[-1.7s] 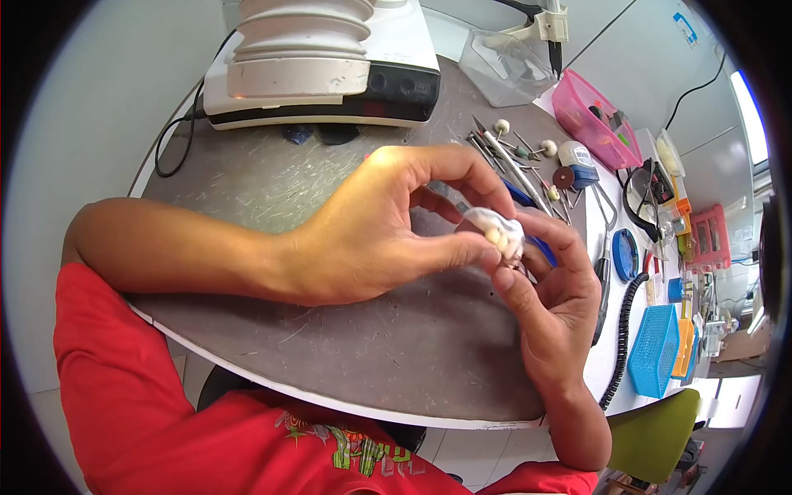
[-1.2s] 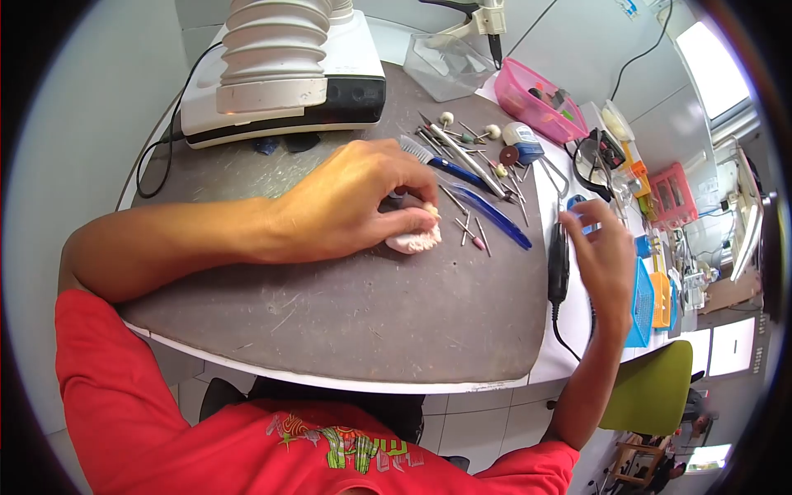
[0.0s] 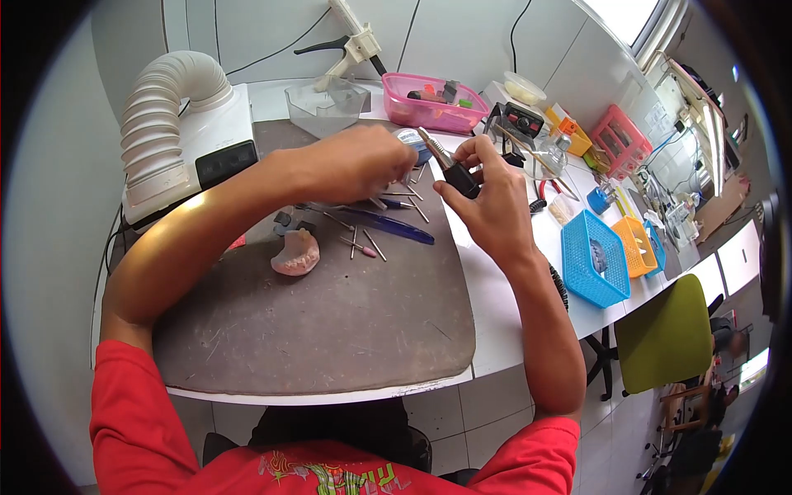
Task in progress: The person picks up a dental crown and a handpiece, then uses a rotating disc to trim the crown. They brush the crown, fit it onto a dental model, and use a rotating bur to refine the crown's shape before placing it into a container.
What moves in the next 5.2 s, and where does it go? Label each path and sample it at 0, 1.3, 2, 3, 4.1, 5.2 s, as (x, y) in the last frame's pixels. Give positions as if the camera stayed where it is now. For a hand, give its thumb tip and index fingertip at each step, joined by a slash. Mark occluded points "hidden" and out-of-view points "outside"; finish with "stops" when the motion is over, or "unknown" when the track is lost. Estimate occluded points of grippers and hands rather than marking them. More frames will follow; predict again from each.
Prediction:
pink and white dental model: (296, 254) (296, 254) (296, 254) (305, 240) (309, 268) (300, 302)
ivory dental crown: hidden hidden (301, 237) hidden (290, 258) (288, 245)
black and silver rotary handpiece: (455, 172) (430, 172) (418, 169) (382, 226) (350, 261) (357, 222)
cutting disc on mandrel: hidden (393, 122) (396, 93) (370, 186) (334, 251) (366, 197)
left hand: (391, 175)/(393, 174) (395, 124)/(401, 120) (467, 245)/(464, 217) (300, 265)/(306, 214) (282, 270)/(287, 248) (281, 242)/(290, 240)
right hand: (443, 184)/(464, 162) (426, 181)/(436, 157) (415, 173)/(423, 144) (372, 221)/(386, 218) (323, 276)/(309, 253) (343, 227)/(350, 213)

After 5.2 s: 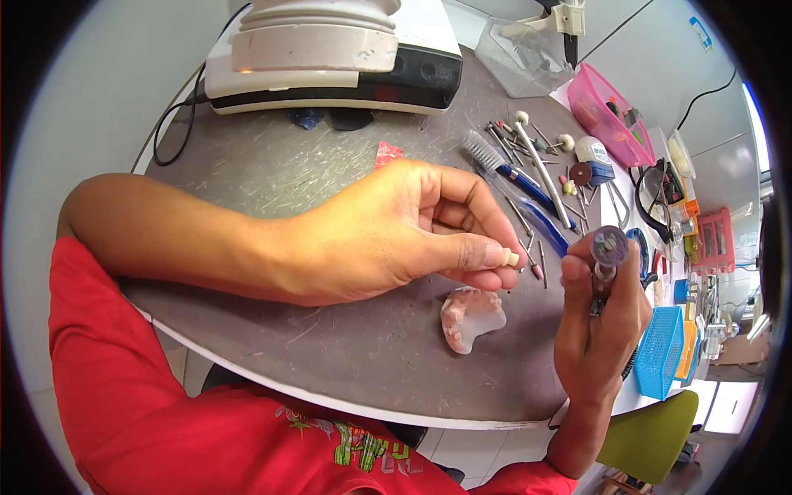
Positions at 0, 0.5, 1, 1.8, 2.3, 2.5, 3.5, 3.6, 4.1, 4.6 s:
ivory dental crown: (509, 257) (510, 266) (514, 272) stops
black and silver rotary handpiece: (601, 278) (573, 286) (554, 293) (551, 290) (550, 290) (550, 290) (553, 299) (558, 296) (549, 297) (547, 297)
cutting disc on mandrel: (609, 245) (559, 265) (531, 274) (527, 272) (527, 272) (527, 272) (529, 285) (537, 279) (526, 281) (524, 282)
left hand: (505, 252)/(507, 247) (501, 260)/(509, 253) (499, 268)/(504, 259) (503, 271)/(505, 263) stops
right hand: (563, 257)/(578, 246) (499, 299)/(567, 292) (486, 308)/(555, 298) (486, 302)/(554, 295) unknown

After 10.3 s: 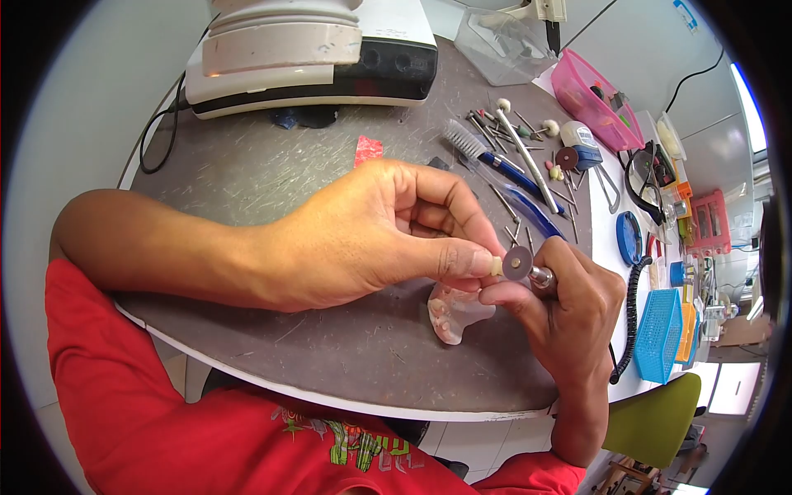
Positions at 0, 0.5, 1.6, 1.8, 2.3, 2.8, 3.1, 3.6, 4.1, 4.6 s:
cutting disc on mandrel: (517, 262) (514, 268) hidden hidden (514, 270) (515, 268) (515, 268) (516, 267) (516, 265) (536, 257)

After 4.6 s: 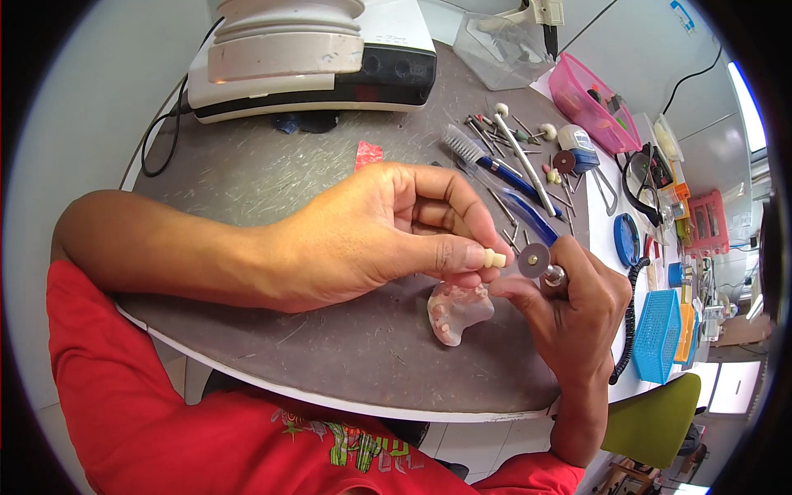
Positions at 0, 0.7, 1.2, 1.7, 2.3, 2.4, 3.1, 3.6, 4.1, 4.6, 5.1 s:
pink and white dental model: (457, 312) (457, 312) (457, 312) (457, 312) (457, 312) (457, 312) (457, 312) (457, 312) (449, 329) (472, 257) (472, 257)
ivory dental crown: (494, 259) (492, 252) (489, 238) (432, 221) (429, 224) (429, 224) (429, 224) (429, 224) (451, 219) (477, 213) (481, 204)
black and silver rotary handpiece: (553, 278) (553, 274) (557, 278) (559, 276) (569, 269) (567, 266) (559, 260) (554, 259) (494, 339) (550, 272) (565, 237)
cutting disc on mandrel: (533, 260) (534, 253) (538, 257) (542, 250) (552, 231) (550, 226) (539, 218) (535, 220) (456, 340) (534, 266) (557, 210)
left hand: (483, 258)/(487, 245) (484, 256)/(501, 238) (477, 233)/(485, 227) (409, 219)/(427, 204) outside outside outside outside/(485, 475) (429, 233)/(453, 215) (465, 207)/(484, 202) (469, 205)/(490, 199)
right hand: (483, 292)/(549, 279) (498, 261)/(548, 278) (483, 280)/(546, 280) (514, 265)/(542, 257) (531, 254)/(559, 256) (532, 252)/(559, 255) (519, 251)/(547, 251) (523, 251)/(550, 255) (443, 350)/(477, 292) (479, 286)/(528, 231) (491, 232)/(538, 223)

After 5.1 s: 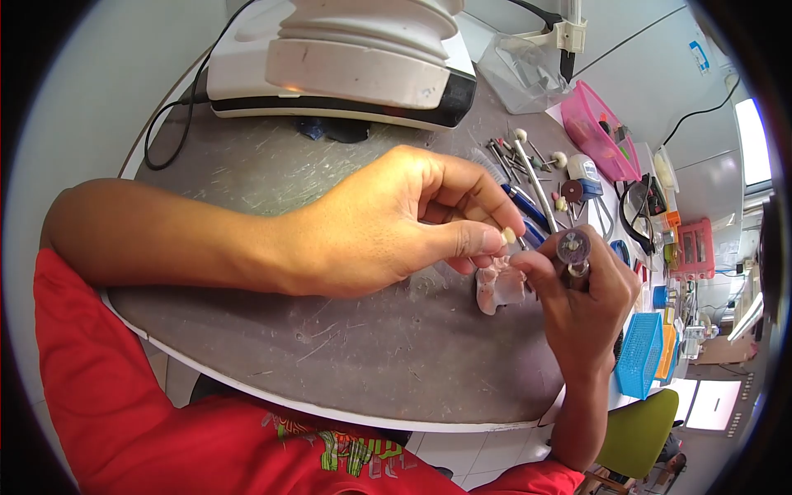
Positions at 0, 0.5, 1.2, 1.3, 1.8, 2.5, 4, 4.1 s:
ivory dental crown: (509, 236) (505, 219) (505, 222) (504, 226) (506, 259) (504, 233) (511, 245) (511, 245)
black and silver rotary handpiece: (578, 271) (574, 276) (570, 283) (570, 284) (563, 287) (557, 279) (541, 273) (541, 273)
cutting disc on mandrel: (573, 246) (569, 253) (563, 261) (564, 262) (554, 265) (543, 259) (522, 253) (523, 252)
left hand: (509, 243)/(521, 235) (504, 209)/(517, 218) (506, 225)/(514, 216) (506, 239)/(512, 226) (506, 287)/(522, 263) (503, 234)/(517, 229) (512, 250)/(505, 241) (512, 248)/(505, 241)

